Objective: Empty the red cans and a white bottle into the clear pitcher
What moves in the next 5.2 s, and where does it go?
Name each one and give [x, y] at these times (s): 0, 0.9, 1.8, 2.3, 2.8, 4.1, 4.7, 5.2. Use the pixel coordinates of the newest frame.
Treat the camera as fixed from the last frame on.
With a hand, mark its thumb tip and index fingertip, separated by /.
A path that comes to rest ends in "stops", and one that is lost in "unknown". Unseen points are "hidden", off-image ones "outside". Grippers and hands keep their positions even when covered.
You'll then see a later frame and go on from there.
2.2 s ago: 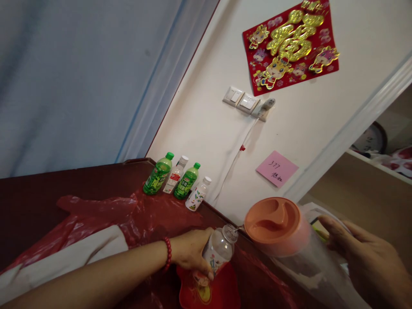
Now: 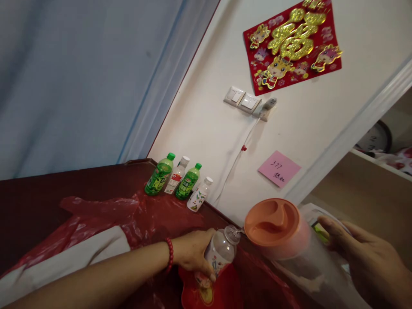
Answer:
clear pitcher with orange lid: [304, 257] [303, 258] [302, 259] [301, 260] [302, 260] [302, 260] [301, 260] [296, 266]
right hand: [321, 218]/[316, 229] [321, 216]/[316, 229] [319, 216]/[315, 231] [319, 217]/[313, 228] [319, 217]/[314, 230] [318, 218]/[320, 237] [316, 218]/[323, 240] [319, 224]/[324, 245]

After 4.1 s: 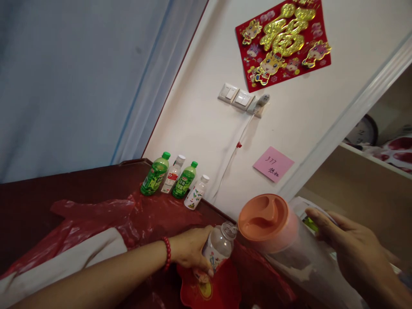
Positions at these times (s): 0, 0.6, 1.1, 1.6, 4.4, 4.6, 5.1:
clear pitcher with orange lid: [295, 251] [294, 250] [290, 256] [301, 304] outside stops
left hand: [209, 281]/[216, 245] [209, 280]/[216, 245] [211, 279]/[217, 245] [216, 270]/[221, 242] [221, 258]/[223, 233] [222, 258]/[223, 236] [221, 263]/[224, 239]
right hand: [309, 209]/[312, 228] [307, 209]/[315, 230] [310, 216]/[315, 235] [367, 294]/outside outside outside unknown

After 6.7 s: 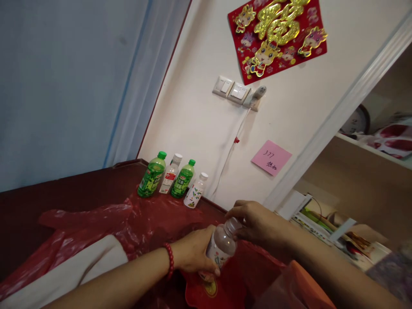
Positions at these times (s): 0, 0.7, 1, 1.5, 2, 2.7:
right hand: [238, 236]/[224, 224] [229, 235]/[233, 230] [242, 238]/[231, 230] [233, 238]/[235, 232] [241, 239]/[231, 230] [237, 240]/[229, 229]

